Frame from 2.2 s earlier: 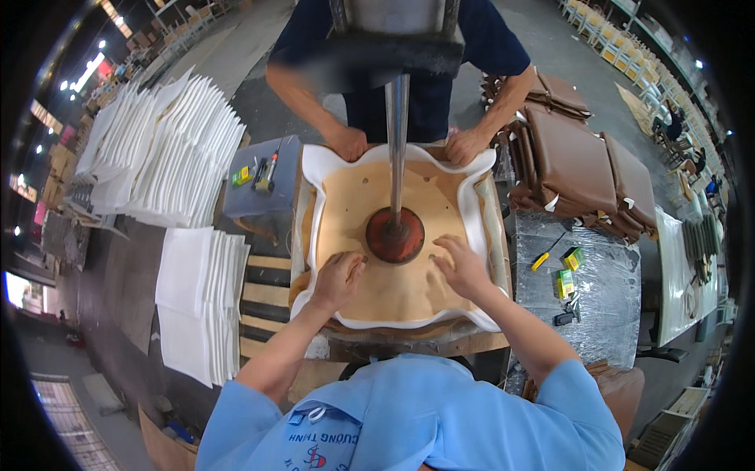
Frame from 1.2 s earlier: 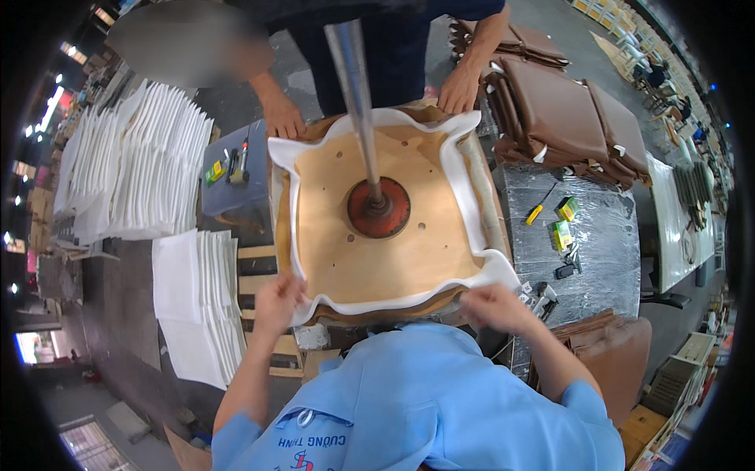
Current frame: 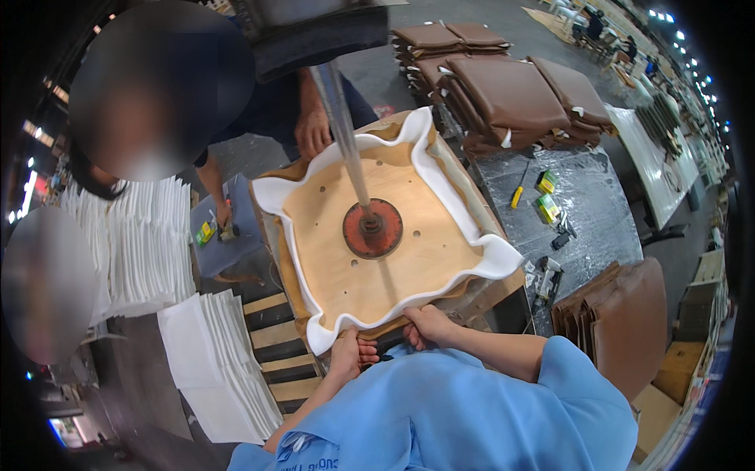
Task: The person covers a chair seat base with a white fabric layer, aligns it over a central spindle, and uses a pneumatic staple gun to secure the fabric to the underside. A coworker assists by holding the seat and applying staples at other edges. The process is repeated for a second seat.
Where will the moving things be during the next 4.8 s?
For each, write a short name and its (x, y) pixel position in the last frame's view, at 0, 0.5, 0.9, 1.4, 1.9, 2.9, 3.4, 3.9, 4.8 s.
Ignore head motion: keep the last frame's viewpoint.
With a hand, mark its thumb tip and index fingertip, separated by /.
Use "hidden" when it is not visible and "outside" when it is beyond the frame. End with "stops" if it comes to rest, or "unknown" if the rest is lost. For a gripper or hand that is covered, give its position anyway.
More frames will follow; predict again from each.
plywood chair seat with white padding and brown cover: (372, 239) (369, 237) (343, 244) (363, 237) (376, 236) (376, 236) (377, 238) stops
gray pneumatic staple gun: (547, 278) (547, 278) (547, 278) (546, 275) (562, 290) (519, 312) (539, 321) (496, 302) (473, 265)
left hand: (350, 324)/(370, 342) (339, 323)/(355, 343) (379, 344)/(371, 337) (447, 319)/(429, 302) (546, 293)/(549, 304) (522, 328)/(512, 306) (454, 307)/(451, 290) (450, 284)/(445, 277) (444, 276)/(437, 273)
right hand: (405, 308)/(406, 334) (407, 312)/(408, 337) (536, 285)/(537, 288) (541, 277)/(552, 277) (576, 278)/(551, 275) (536, 299)/(509, 291) (519, 337)/(531, 298) (486, 316)/(484, 289) (457, 274)/(466, 273)

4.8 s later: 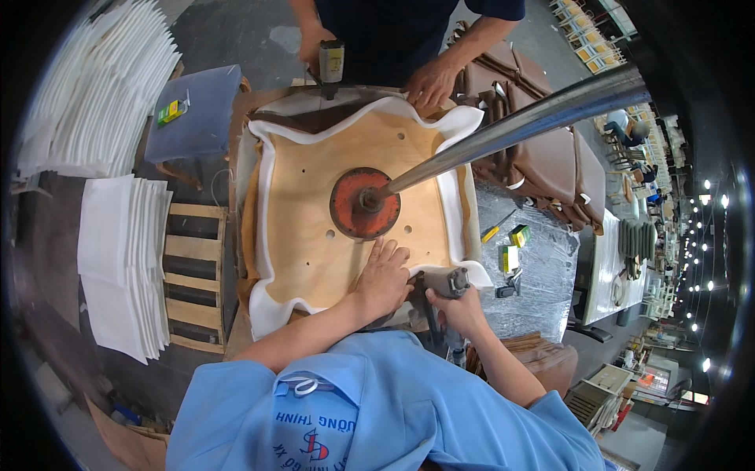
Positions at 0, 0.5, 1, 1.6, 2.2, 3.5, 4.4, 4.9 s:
gray pneumatic staple gun: (444, 290) (442, 289) (440, 289) (434, 296) (437, 296) (387, 319) (409, 331) (444, 301)
left hand: (409, 285)/(403, 278) (412, 281)/(406, 278) (412, 273)/(407, 270) (349, 321)/(344, 304) (361, 310)/(349, 304) (358, 300)/(355, 296) (377, 290)/(373, 281) (410, 286)/(405, 274)
right hand: (427, 291)/(434, 293) (426, 293)/(431, 292) (425, 295)/(430, 291) (418, 302)/(427, 287) (417, 297)/(430, 285) (369, 326)/(377, 317) (391, 324)/(398, 316) (426, 303)/(431, 297)

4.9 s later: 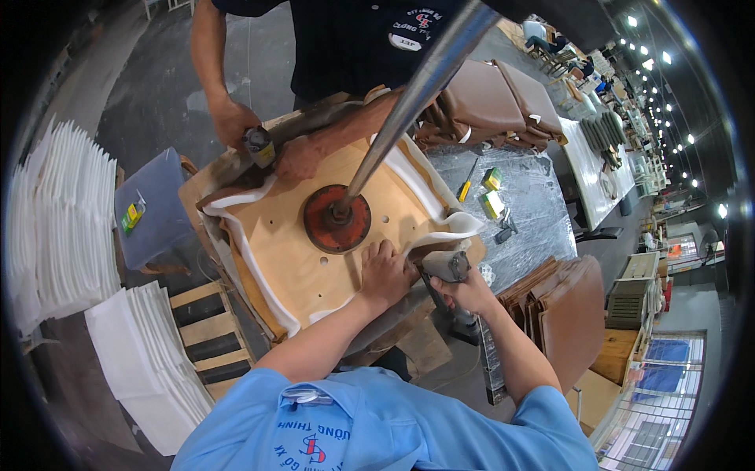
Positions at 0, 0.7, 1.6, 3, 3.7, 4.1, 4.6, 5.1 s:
gray pneumatic staple gun: (446, 270) (434, 256) (433, 260) (425, 275) (419, 276) (423, 280) (415, 279) (417, 287)
left hand: (411, 271)/(402, 263) (407, 271)/(401, 263) (401, 277)/(396, 274) (395, 280)/(390, 277) (392, 280)/(386, 280) (388, 281)/(386, 279) (382, 273)/(381, 271) (385, 284)/(382, 282)
right hand: (431, 280)/(434, 272) (423, 270)/(427, 257) (420, 278)/(423, 263) (414, 291)/(414, 276) (408, 294)/(409, 277) (410, 294)/(411, 280) (402, 295)/(406, 281) (403, 303)/(407, 294)

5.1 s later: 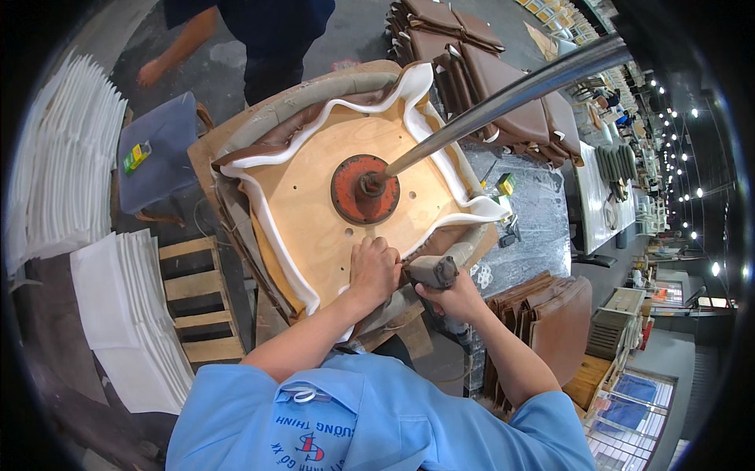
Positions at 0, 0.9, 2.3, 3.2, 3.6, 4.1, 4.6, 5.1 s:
gray pneumatic staple gun: (432, 274) (423, 272) (429, 302) (402, 313) (410, 308) (421, 301) stops
left hand: (398, 266)/(396, 264) (387, 253)/(389, 253) (375, 333)/(387, 311) (365, 329)/(373, 318) (366, 330)/(375, 318) (376, 328)/(380, 316) stops
right hand: (417, 288)/(420, 280) (408, 286)/(414, 283) (411, 306)/(427, 280) (391, 323)/(403, 288) (393, 320)/(407, 288) (403, 313)/(415, 283) stops

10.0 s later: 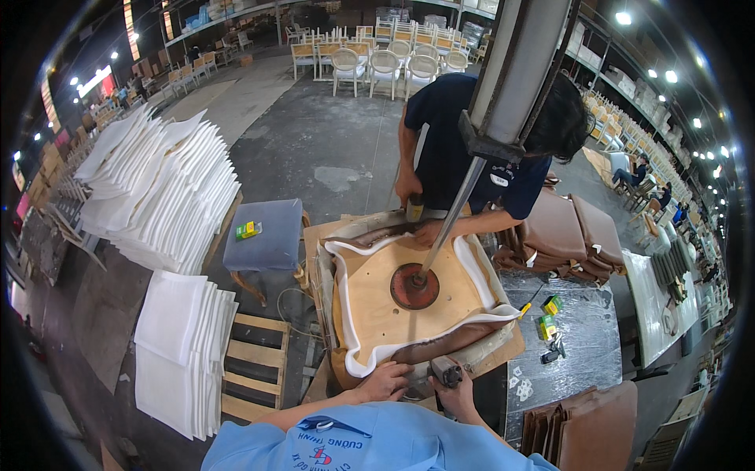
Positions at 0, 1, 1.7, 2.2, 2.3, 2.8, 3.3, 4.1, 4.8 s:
gray pneumatic staple gun: (446, 373) (446, 373) (447, 373) (447, 373) (446, 374) (458, 373) (483, 388) (459, 401) (459, 402)
left hand: (406, 392)/(410, 384) (406, 393)/(411, 385) (471, 443)/(454, 449) (449, 447)/(445, 445) (450, 447)/(443, 446) (386, 384)/(381, 389) (354, 351)/(364, 338) (423, 374)/(425, 365) (432, 374)/(427, 369)
right hand: (429, 379)/(444, 359) (430, 380)/(445, 360) (431, 379)/(445, 357) (432, 379)/(446, 358) (432, 379)/(447, 358) (442, 377)/(456, 362) (463, 390)/(481, 373) (444, 401)/(463, 388) (444, 407)/(462, 390)

